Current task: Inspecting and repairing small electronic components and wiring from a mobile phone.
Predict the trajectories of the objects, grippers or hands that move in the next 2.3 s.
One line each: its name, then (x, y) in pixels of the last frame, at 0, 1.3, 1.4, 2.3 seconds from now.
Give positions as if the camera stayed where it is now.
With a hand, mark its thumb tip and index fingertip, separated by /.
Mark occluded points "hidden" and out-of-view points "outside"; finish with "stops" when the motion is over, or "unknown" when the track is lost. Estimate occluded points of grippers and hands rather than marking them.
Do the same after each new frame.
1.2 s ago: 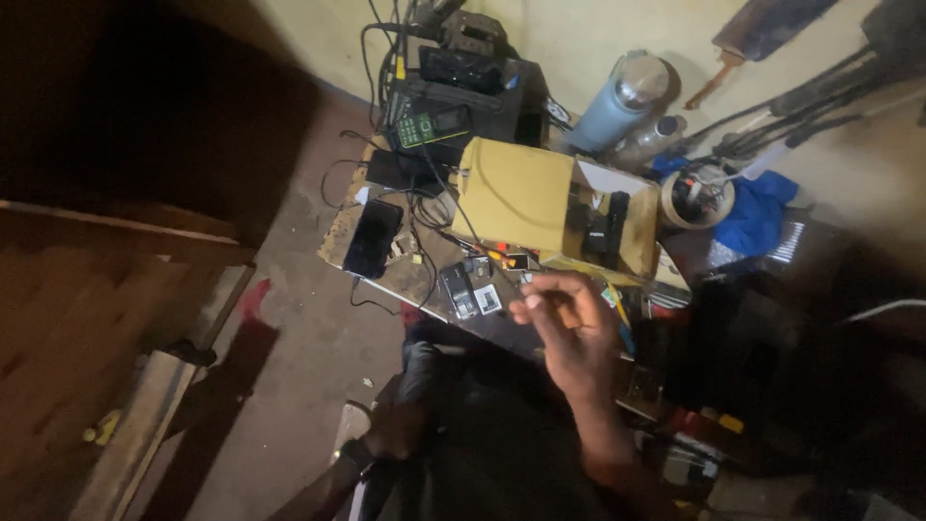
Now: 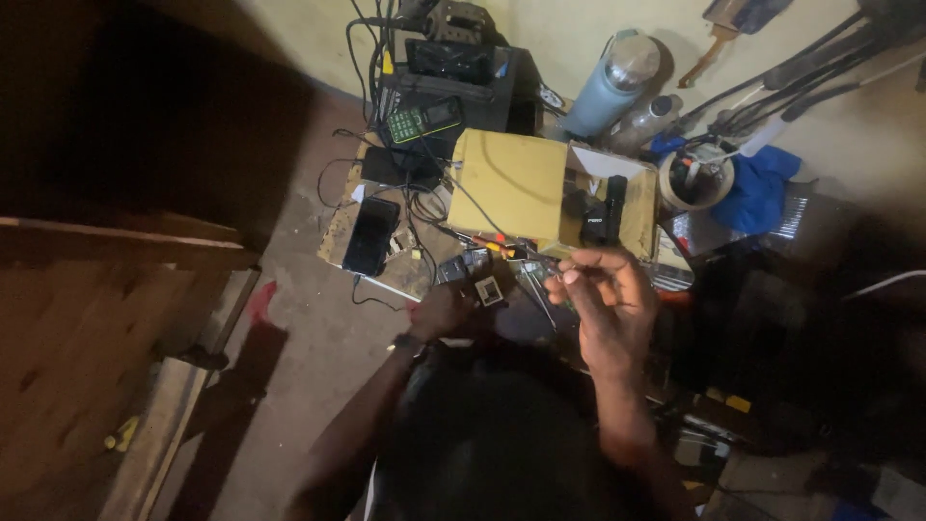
thin black cable: (489, 220) (475, 214) (478, 214) (392, 200)
small flat phone battery: (489, 291) hidden hidden (392, 283)
left hand: (464, 297)/(465, 293) (498, 282)/(495, 291) (497, 282)/(495, 282) (403, 276)/(411, 247)
right hand: (568, 270)/(575, 255) (565, 273)/(571, 260) (567, 273)/(574, 259) (438, 268)/(439, 242)

